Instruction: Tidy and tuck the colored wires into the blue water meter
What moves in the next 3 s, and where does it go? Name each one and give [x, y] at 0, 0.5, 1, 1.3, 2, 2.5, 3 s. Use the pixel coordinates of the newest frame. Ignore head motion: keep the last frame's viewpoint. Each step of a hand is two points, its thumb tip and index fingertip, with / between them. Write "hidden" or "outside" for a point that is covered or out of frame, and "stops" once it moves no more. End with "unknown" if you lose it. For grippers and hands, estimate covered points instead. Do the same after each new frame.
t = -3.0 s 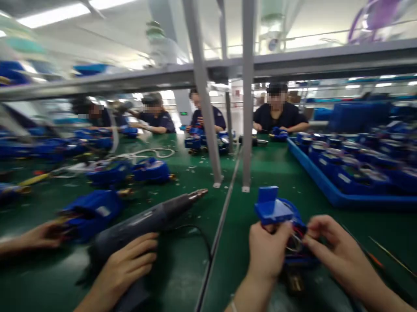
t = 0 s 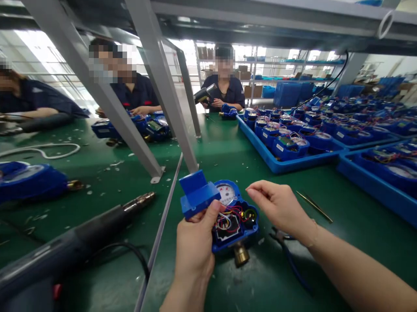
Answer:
left hand: [220, 202]/[218, 206] [228, 204]/[220, 199] [231, 204]/[223, 198] stops
right hand: [251, 192]/[248, 197] [240, 214]/[238, 220] [239, 214]/[236, 217] [240, 216]/[241, 225] [238, 213]/[236, 216] [243, 211]/[247, 224] [247, 193]/[244, 218]

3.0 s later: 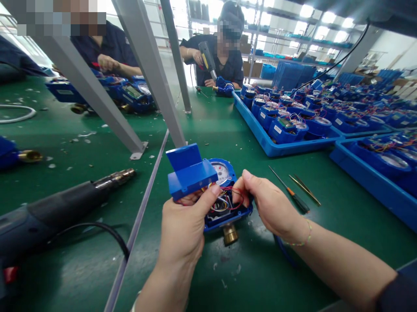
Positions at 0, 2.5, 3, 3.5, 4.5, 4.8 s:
blue plastic meter cover with upright tab: [191, 173] [172, 217] [160, 228] [183, 189] [188, 170] [189, 171]
bunch of colored wires: [224, 199] hidden hidden [213, 222] [219, 192] [219, 194]

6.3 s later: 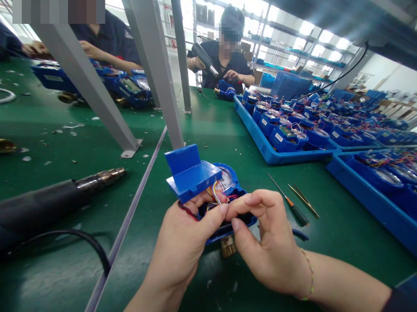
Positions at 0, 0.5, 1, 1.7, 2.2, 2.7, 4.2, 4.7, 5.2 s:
left hand: [231, 204]/[228, 192] [230, 207]/[228, 195] [231, 205]/[226, 200] [229, 210]/[229, 202] [228, 211]/[231, 197] [228, 210]/[227, 208] [230, 211]/[227, 209] [230, 208]/[226, 205] [231, 209]/[227, 210]
right hand: [239, 228]/[244, 208] [231, 216]/[241, 207] [241, 208]/[246, 193] [235, 214]/[234, 200] [236, 217]/[232, 208] [238, 208]/[242, 199] [237, 210]/[243, 201] [238, 208]/[242, 197] [240, 206]/[246, 211]

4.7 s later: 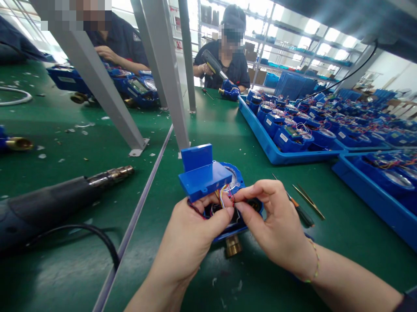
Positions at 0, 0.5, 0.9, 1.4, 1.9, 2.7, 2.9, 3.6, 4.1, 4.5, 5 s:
bunch of colored wires: [226, 196] [228, 199] [223, 193] [229, 199] [229, 201] [228, 198] [228, 198] [230, 199] [234, 201] stops
left hand: [236, 206]/[232, 203] [237, 207]/[233, 208] [228, 200]/[229, 192] [227, 197]/[232, 186] [235, 207]/[234, 195] [231, 208]/[237, 192] [232, 208]/[236, 193] [231, 207]/[233, 200] [231, 209]/[231, 202] [229, 209]/[230, 204] [236, 207]/[236, 208]
right hand: [244, 207]/[248, 195] [246, 204]/[253, 209] [235, 208]/[230, 195] [243, 193]/[239, 200] [240, 215]/[240, 197] [239, 213]/[242, 192] [239, 212]/[242, 195] [240, 214]/[244, 194] [243, 207]/[253, 189] [248, 202]/[260, 181] [240, 205]/[243, 191]

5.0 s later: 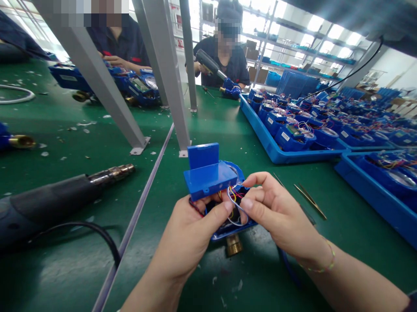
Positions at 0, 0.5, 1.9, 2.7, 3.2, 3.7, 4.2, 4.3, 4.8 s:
blue plastic meter cover with upright tab: [208, 174] [207, 173] [195, 172] [194, 170] [196, 169] [198, 168] [202, 168] [202, 167] [198, 174]
bunch of colored wires: [235, 202] [235, 202] [230, 205] [230, 196] [235, 194] [232, 196] [227, 195] [227, 194] [231, 194]
left hand: [237, 206]/[236, 207] [239, 205]/[234, 196] [221, 188]/[217, 174] [220, 187]/[221, 179] unknown
right hand: [240, 204]/[244, 190] [239, 204]/[240, 189] [249, 208]/[256, 219] [240, 214]/[240, 190] [244, 210]/[241, 181] [240, 218]/[235, 182] [239, 219]/[227, 187] [240, 218]/[229, 186] [254, 188]/[252, 176]

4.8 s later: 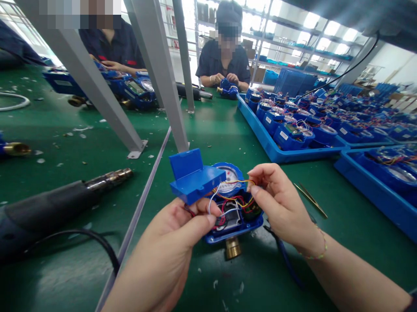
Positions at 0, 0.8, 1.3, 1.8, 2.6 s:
blue plastic meter cover with upright tab: [195, 178] [195, 167] [195, 171] [194, 174] [192, 196]
bunch of colored wires: [229, 198] [229, 195] [230, 196] [223, 198] [225, 234]
left hand: [219, 212]/[214, 208] [209, 200]/[205, 187] [219, 210]/[213, 198] [222, 213]/[216, 202] [189, 208]/[217, 227]
right hand: [253, 190]/[249, 179] [251, 178]/[249, 171] [261, 179]/[262, 173] [234, 220]/[232, 221] unknown

